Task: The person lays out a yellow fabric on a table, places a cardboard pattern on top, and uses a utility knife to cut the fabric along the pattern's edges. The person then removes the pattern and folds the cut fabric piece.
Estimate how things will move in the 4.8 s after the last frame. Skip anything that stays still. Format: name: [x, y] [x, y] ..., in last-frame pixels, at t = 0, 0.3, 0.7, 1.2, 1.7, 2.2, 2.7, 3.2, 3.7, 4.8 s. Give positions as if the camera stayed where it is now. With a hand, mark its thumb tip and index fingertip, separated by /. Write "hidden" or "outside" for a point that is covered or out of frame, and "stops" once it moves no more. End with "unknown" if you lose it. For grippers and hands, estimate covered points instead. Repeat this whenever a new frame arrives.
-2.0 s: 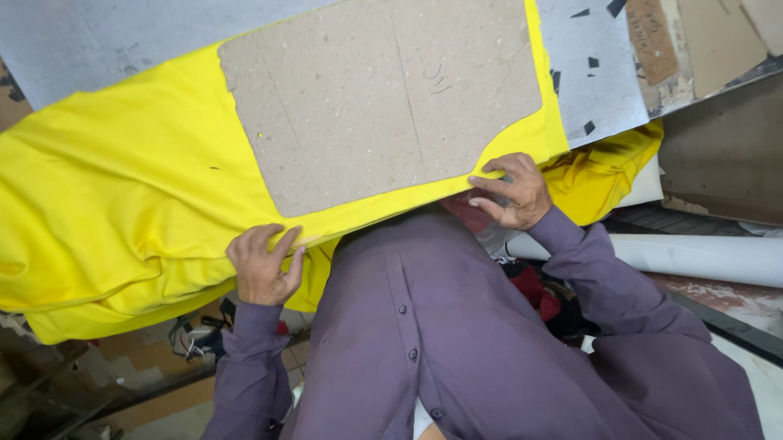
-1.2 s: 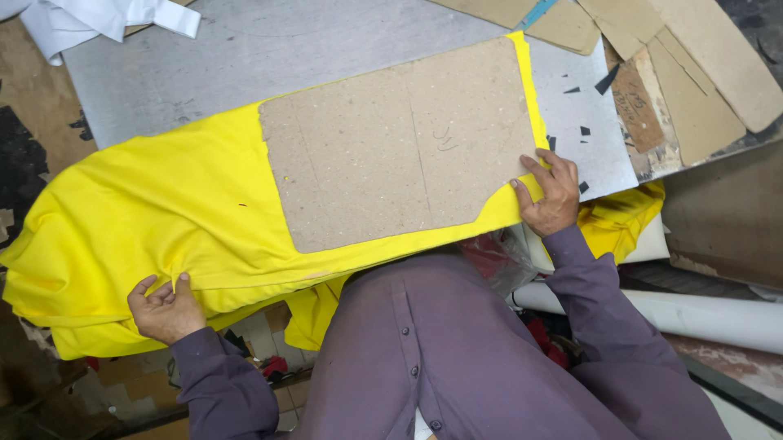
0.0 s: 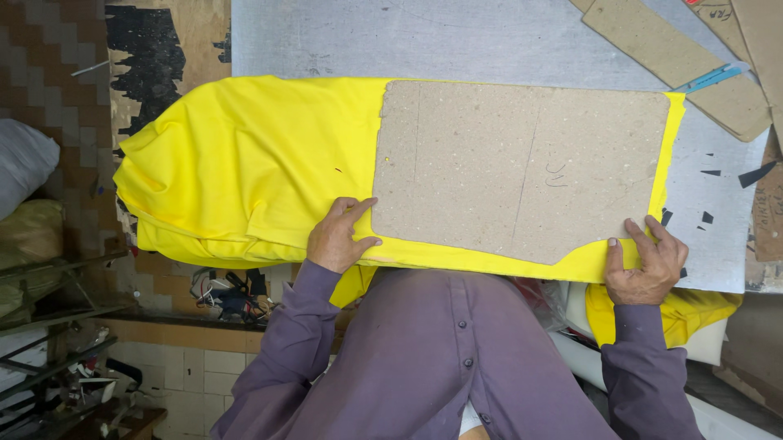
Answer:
blue utility knife: [712, 78] [712, 78] [712, 78] [712, 78] [712, 78] [712, 72] [704, 131] [610, 141] [598, 153] hidden
left hand: [377, 245]/[370, 201] [367, 254]/[330, 222] [396, 134]/[377, 91] [408, 150]/[382, 100] [437, 194]/[412, 142] [422, 196]/[398, 144] [525, 203]/[547, 161] [561, 185]/[588, 122] [553, 171]/[586, 122] [560, 185]/[578, 112]
right hand: [616, 248]/[628, 229] [619, 248]/[631, 229] [625, 246]/[636, 228] [584, 262]/[584, 234] outside [669, 102]/[656, 76] [685, 130]/[688, 114] [592, 144]/[607, 120] [584, 156]/[594, 134] [552, 287]/[562, 265]

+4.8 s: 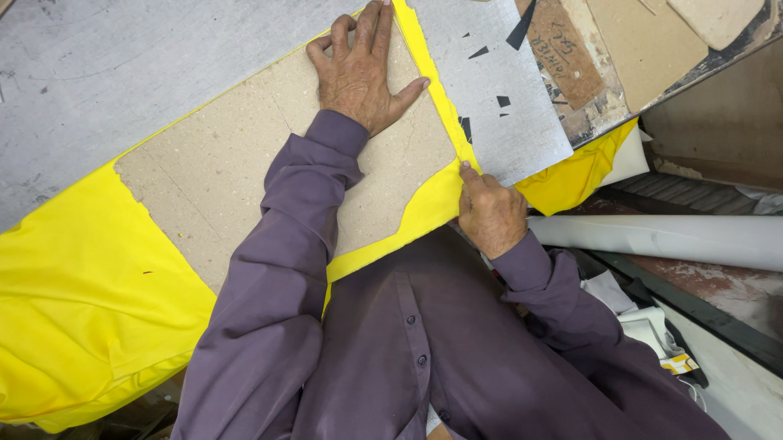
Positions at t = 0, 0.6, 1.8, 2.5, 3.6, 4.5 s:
yellow fabric: [147, 269] [147, 269] [163, 253] [181, 241] [147, 243] [179, 235]
large cardboard pattern: [294, 153] [294, 153] [293, 148] [305, 142] [330, 127] [316, 137]
blue utility knife: hidden hidden [483, 110] [460, 149] [466, 145] outside
left hand: [419, 87]/[382, 4] [411, 63]/outside [318, 251]/[311, 238] [303, 261]/[263, 241] [270, 164]/[239, 112] [248, 181]/[227, 134]
right hand: [467, 190]/[464, 164] [528, 178]/[507, 163] [467, 127]/[472, 99] [451, 183]/[443, 123] [457, 174]/[451, 123] outside

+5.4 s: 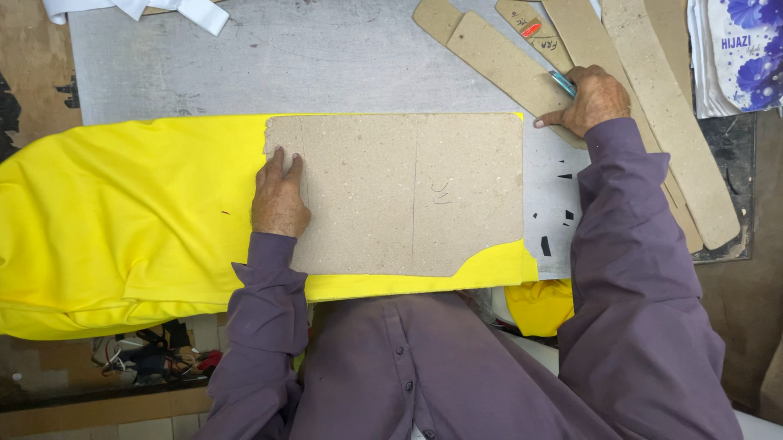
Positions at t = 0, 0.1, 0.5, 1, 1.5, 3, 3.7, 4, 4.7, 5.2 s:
blue utility knife: [564, 84] [566, 78] [530, 148] [568, 123] [379, 154] [358, 129] [365, 121] [365, 122] [326, 210] [331, 198]
short cardboard strip: [514, 73] [511, 70] [491, 107] [451, 106] [282, 204] [280, 198] [290, 191] [288, 192] [297, 185] [310, 183]
left hand: [292, 202]/[296, 157] [292, 204]/[296, 157] [291, 202]/[295, 158] [334, 239]/[331, 215] [339, 271]/[323, 252] [354, 269]/[321, 247] [360, 268]/[338, 246] [374, 263]/[353, 234] [417, 277]/[365, 240] [418, 298]/[369, 253]
right hand: [539, 124]/[568, 78] [542, 116]/[570, 82] [531, 156]/[530, 128] [567, 121]/[545, 110] [350, 139]/[343, 140] [345, 140]/[331, 112] [370, 128]/[343, 108] [365, 137]/[344, 110] [340, 240]/[315, 248] [340, 254]/[320, 252]

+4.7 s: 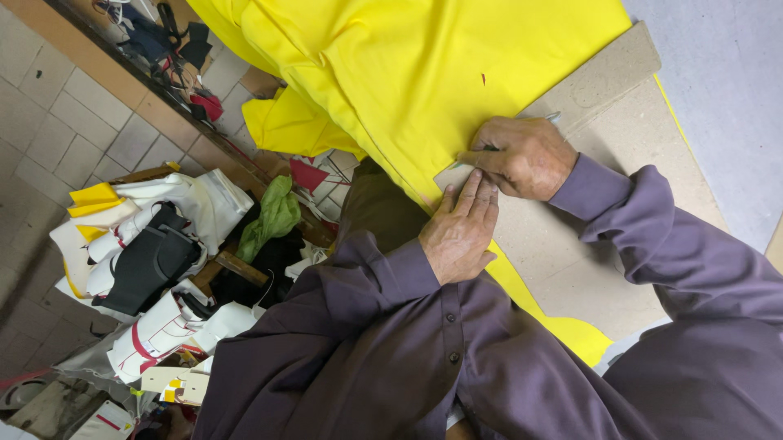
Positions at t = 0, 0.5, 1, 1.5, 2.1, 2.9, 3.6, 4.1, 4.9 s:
blue utility knife: [508, 138] [523, 132] [666, 40] [658, 143] [539, 300] [473, 228] [456, 224] [491, 281] [517, 329]
short cardboard strip: [557, 110] [542, 116] [507, 155] [529, 114] outside outside stops
left hand: [491, 258]/[491, 189] [474, 272]/[481, 201] [462, 278]/[468, 213] [447, 196]/[449, 144] outside [440, 156]/[479, 156] [415, 159]/[464, 155] [400, 152]/[446, 147] [437, 159]/[467, 151]
right hand: [483, 172]/[460, 156] [470, 183]/[457, 162] [590, 87]/[568, 73] [635, 150]/[651, 129] [534, 292]/[541, 277] [442, 197]/[446, 171] [419, 195]/[428, 170] [457, 252]/[467, 230] [510, 332]/[522, 330]

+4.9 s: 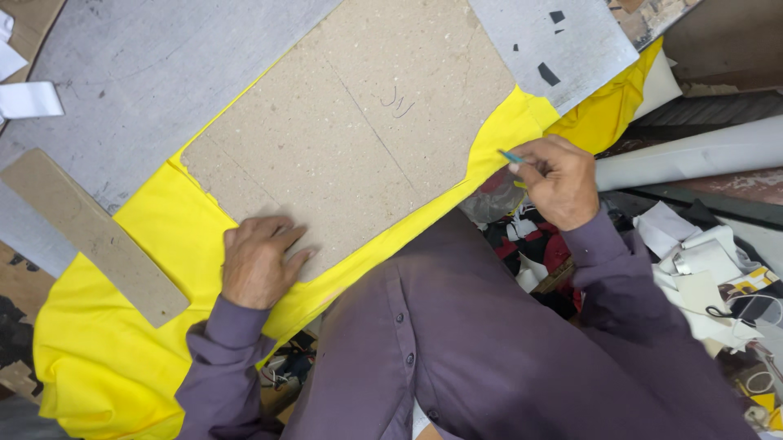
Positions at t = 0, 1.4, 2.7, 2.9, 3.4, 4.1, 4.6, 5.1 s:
large cardboard pattern: [349, 134] [349, 134] [349, 134] [349, 134] [349, 134] [355, 109] [348, 120] outside
blue utility knife: [514, 159] [498, 143] [484, 210] [498, 178] outside outside stops
left hand: [312, 253]/[307, 224] [507, 101]/[532, 88] [487, 88]/[518, 82] [468, 100]/[512, 74] [310, 248]/[268, 236] [343, 242]/[281, 225] [338, 248]/[281, 233] [337, 252]/[279, 238]
right hand: [517, 166]/[516, 154] [511, 116]/[522, 108] [476, 211]/[479, 191] [505, 181]/[496, 160] outside outside [427, 170]/[428, 133] outside

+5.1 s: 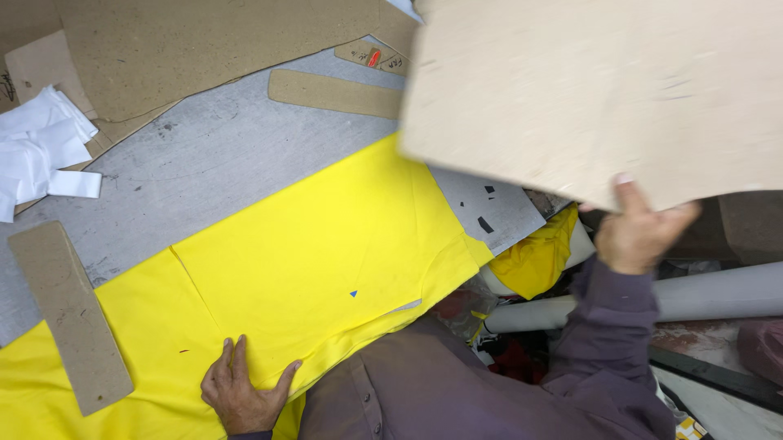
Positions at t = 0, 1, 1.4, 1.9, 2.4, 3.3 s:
yellow fabric: [245, 299] [246, 320] [227, 320] [227, 314] [293, 300] [298, 290]
large cardboard pattern: [606, 86] [538, 73] [538, 73] [538, 73] [538, 73] hidden
blue utility knife: [463, 150] [463, 150] [463, 150] [463, 150] [463, 157] [465, 171]
left hand: [295, 363]/[242, 341] [302, 366]/[246, 344] [309, 353]/[254, 328] [309, 348]/[256, 325] [343, 180]/[323, 164] [324, 170]/[306, 159]
right hand: [621, 179]/[666, 168] [398, 161]/[396, 135] [361, 170]/[367, 176] [382, 134]/[393, 130] [403, 124]/[406, 115] [472, 180]/[460, 170]

